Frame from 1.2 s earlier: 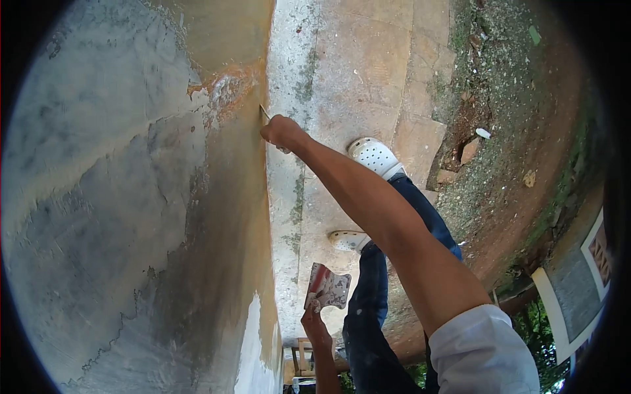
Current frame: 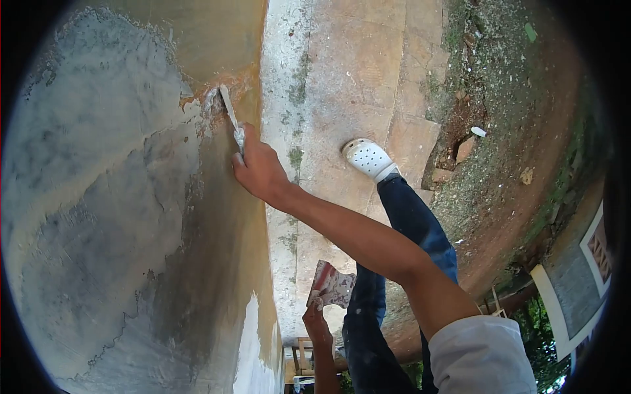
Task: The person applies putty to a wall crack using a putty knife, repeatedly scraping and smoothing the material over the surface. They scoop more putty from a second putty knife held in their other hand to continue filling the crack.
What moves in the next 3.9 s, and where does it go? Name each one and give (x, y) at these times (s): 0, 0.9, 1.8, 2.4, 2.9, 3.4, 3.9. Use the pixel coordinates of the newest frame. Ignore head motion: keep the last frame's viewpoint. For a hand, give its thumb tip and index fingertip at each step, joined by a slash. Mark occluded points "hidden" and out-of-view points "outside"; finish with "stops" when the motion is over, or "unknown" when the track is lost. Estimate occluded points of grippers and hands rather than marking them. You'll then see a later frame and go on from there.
narrow putty knife: (232, 113) (234, 116) (254, 105) (232, 121) (305, 158) outside outside
wide red putty scraper: (329, 288) (336, 293) (336, 291) (337, 293) (334, 314) outside outside
left hand: (318, 301)/(321, 295) (324, 304)/(328, 297) (323, 304)/(328, 298) (324, 308)/(328, 302) (321, 330)/(325, 321) outside outside
right hand: (237, 155)/(246, 128) (231, 153)/(239, 131) (252, 126)/(257, 123) (230, 156)/(239, 127) (302, 178)/(314, 157) outside outside

